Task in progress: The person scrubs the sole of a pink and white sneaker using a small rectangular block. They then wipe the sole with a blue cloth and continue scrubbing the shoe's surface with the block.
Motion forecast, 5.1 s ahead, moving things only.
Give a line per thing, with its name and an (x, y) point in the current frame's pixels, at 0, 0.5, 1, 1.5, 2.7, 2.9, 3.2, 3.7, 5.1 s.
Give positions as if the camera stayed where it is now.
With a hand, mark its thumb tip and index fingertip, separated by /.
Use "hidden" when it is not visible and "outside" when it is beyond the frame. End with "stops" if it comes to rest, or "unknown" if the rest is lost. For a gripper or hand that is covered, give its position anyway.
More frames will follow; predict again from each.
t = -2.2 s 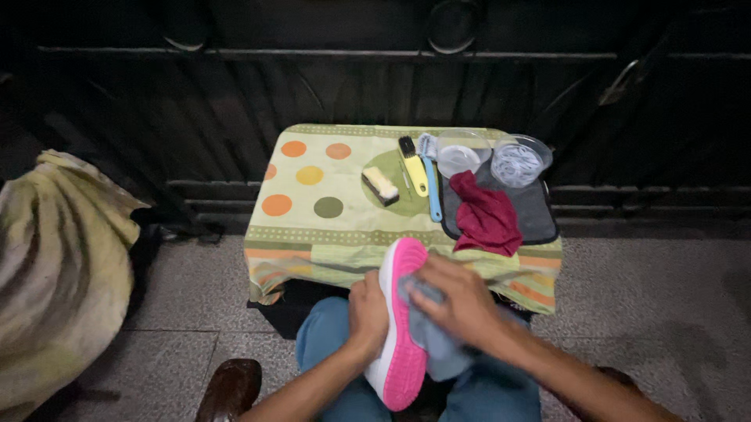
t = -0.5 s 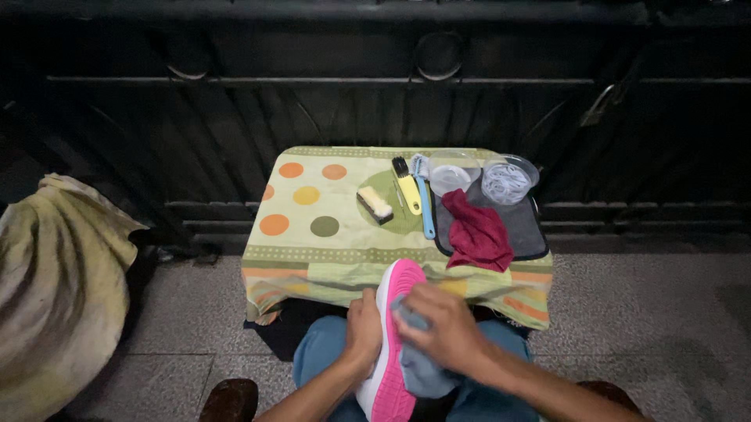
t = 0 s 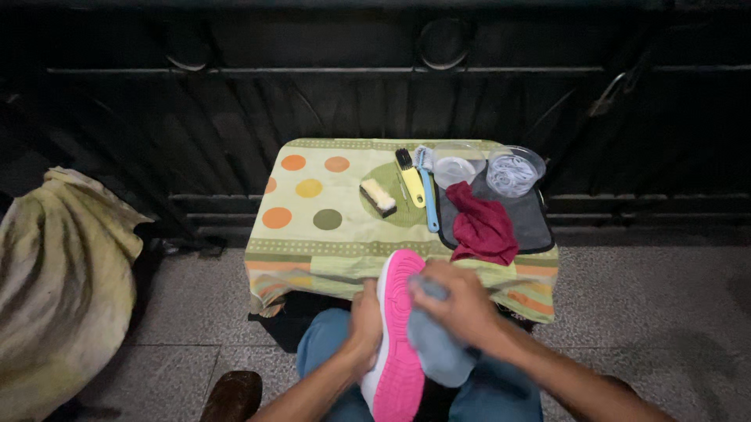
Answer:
pink and white sneaker: (394, 335) (385, 323) (392, 337) (402, 349) (360, 287) (366, 291) (373, 295) (344, 268) (420, 273)
blue cloth: (438, 338) (426, 366) (441, 325) (450, 324) (457, 233) (470, 222) stops
rectangular wooden block brush: (378, 197) (378, 197) (378, 197) (378, 197) (378, 197) (378, 197) (378, 197) (446, 235) (499, 122)
left hand: (371, 283)/(395, 295) (356, 273)/(374, 287) (371, 280)/(393, 303) (387, 299)/(398, 317) (328, 242)/(352, 245) (332, 243)/(359, 246) (336, 244)/(363, 248) (285, 254)/(299, 246) (398, 252)/(435, 259)
right hand: (412, 289)/(418, 288) (391, 334)/(396, 323) (423, 271)/(433, 280) (433, 263)/(440, 270) (467, 212)/(469, 197) (423, 207)/(435, 189) (377, 214)/(399, 203) (437, 261)/(431, 252) (512, 101)/(499, 113)

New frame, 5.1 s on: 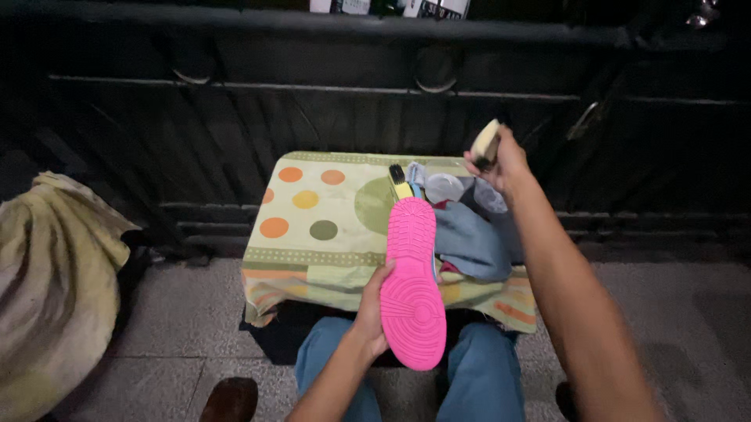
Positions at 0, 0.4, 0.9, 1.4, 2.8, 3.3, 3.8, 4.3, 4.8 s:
pink and white sneaker: (413, 282) (397, 282) (409, 278) (404, 281) (403, 313) (402, 307) (400, 309) stops
rectangular wooden block brush: (486, 143) (443, 174) (454, 145) (458, 164) (431, 267) (452, 248) (427, 273) (460, 242) (433, 272)
left hand: (393, 263)/(428, 270) (380, 262)/(403, 273) (392, 258)/(412, 267) (390, 262)/(406, 270) (400, 284)/(408, 274) (402, 281)/(406, 261) (394, 279)/(401, 261) (404, 280)/(411, 262) (403, 281)/(412, 265)
right hand: (498, 125)/(486, 135) (446, 176)/(455, 177) (450, 153)/(463, 145) (460, 169)/(467, 160) (423, 299)/(424, 270) (437, 279)/(444, 243) (417, 310)/(421, 273) (444, 274)/(454, 237) (423, 309)/(424, 267)

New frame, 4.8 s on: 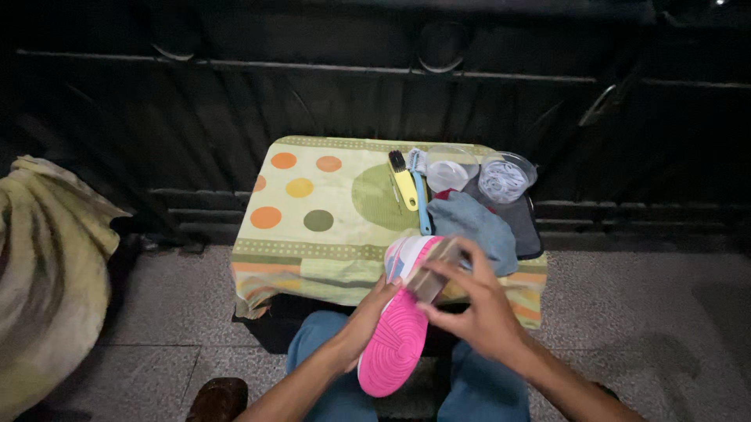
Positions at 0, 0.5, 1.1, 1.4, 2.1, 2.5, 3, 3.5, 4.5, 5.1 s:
rectangular wooden block brush: (433, 271) (469, 236) (435, 265) (437, 264) (452, 249) (467, 238) (436, 267) (464, 239) (454, 251) (458, 246)
right hand: (421, 309)/(423, 265) (451, 266)/(461, 228) (426, 302)/(426, 262) (429, 300)/(428, 255) (434, 284)/(438, 245) (449, 268)/(460, 228) (429, 306)/(423, 265) (446, 272)/(456, 231) (438, 292)/(442, 252) (441, 282)/(448, 243)

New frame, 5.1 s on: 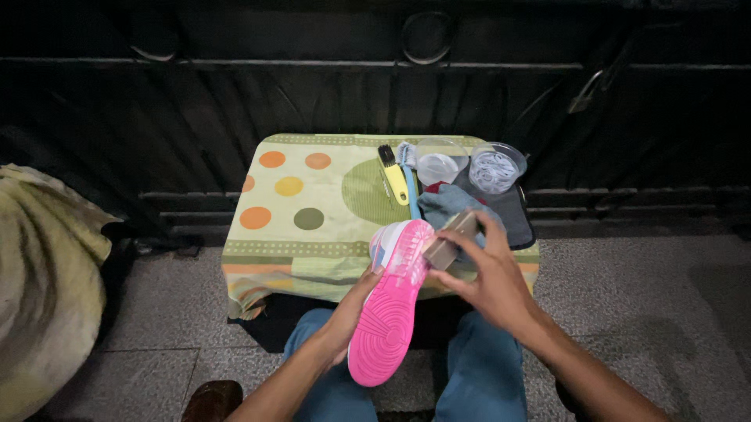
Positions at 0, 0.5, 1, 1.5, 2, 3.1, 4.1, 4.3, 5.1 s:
rectangular wooden block brush: (449, 240) (425, 271) (452, 237) (443, 244) (455, 234) (431, 255) (447, 238) stops
left hand: (383, 269)/(399, 258) (375, 266)/(401, 275) (385, 274)/(400, 257) (386, 275)/(401, 263) (387, 275)/(389, 252) (386, 270)/(387, 248) (383, 264)/(389, 246) (380, 267)/(373, 251) (384, 268)/(393, 249)
right hand: (434, 277)/(439, 237) (419, 318)/(409, 271) (433, 275)/(438, 231) (434, 285)/(434, 235) (437, 270)/(446, 225) (423, 292)/(423, 248) (430, 273)/(439, 226) (431, 282)/(436, 231) (428, 282)/(433, 233)

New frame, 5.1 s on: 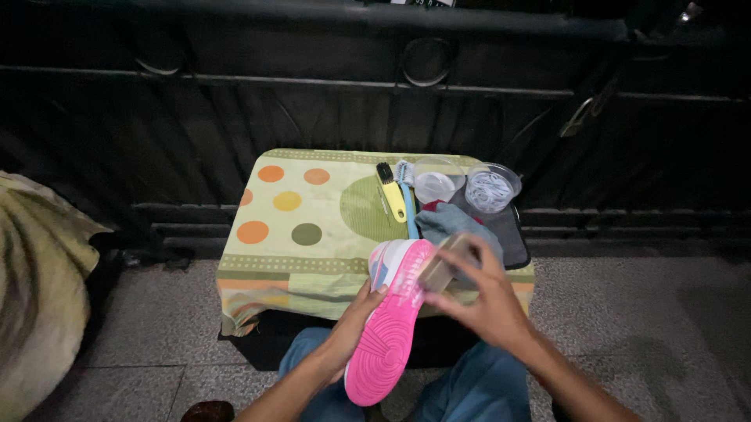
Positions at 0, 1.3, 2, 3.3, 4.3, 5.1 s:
pink and white sneaker: (388, 320) (367, 288) (375, 299) (386, 317) (385, 324) (391, 321)
rectangular wooden block brush: (445, 263) (458, 123) (407, 270) (402, 303) (392, 327) (424, 283)
left hand: (385, 287)/(393, 268) (350, 258)/(383, 274) (360, 271)/(385, 274) (375, 284)/(405, 286) (375, 291)/(385, 269) (382, 290)/(388, 270)
right hand: (428, 302)/(434, 252) (441, 149)/(450, 114) (394, 312)/(397, 266) (395, 349)/(398, 300) (388, 378)/(386, 323) (410, 326)/(422, 277)

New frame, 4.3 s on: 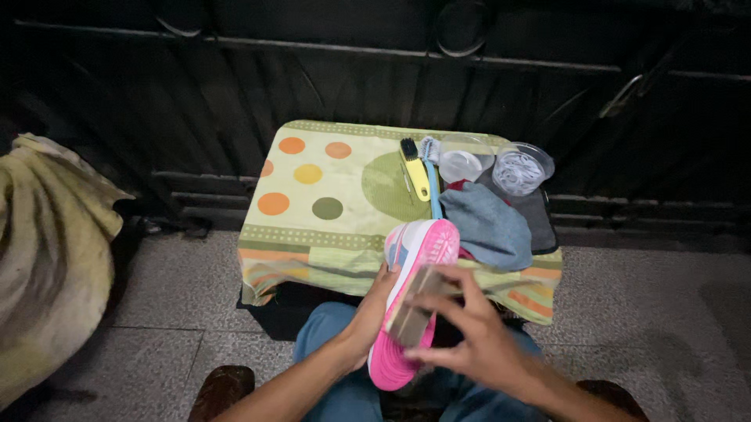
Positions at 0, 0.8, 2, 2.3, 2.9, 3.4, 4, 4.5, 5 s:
pink and white sneaker: (406, 302) (412, 300) (386, 273) (383, 268) (383, 263) (376, 262) (371, 257) (371, 262) (367, 255)
rectangular wooden block brush: (414, 306) (450, 263) (428, 284) (427, 285) (419, 290) (431, 283) (421, 290) (427, 292) (414, 308)
left hand: (397, 268)/(407, 247) (404, 268)/(410, 248) (370, 271)/(344, 251) (369, 269)/(343, 245) (371, 263)/(351, 243) (363, 262)/(361, 246) (356, 257)/(360, 237) (358, 267)/(358, 247) (359, 266)/(350, 238)
right hand: (408, 356)/(409, 301) (433, 306)/(449, 256) (415, 320)/(429, 274) (415, 318)/(430, 276) (409, 331)/(426, 283) (417, 312)/(435, 272) (408, 325)/(424, 283) (418, 309)/(430, 280) (411, 322)/(422, 298)

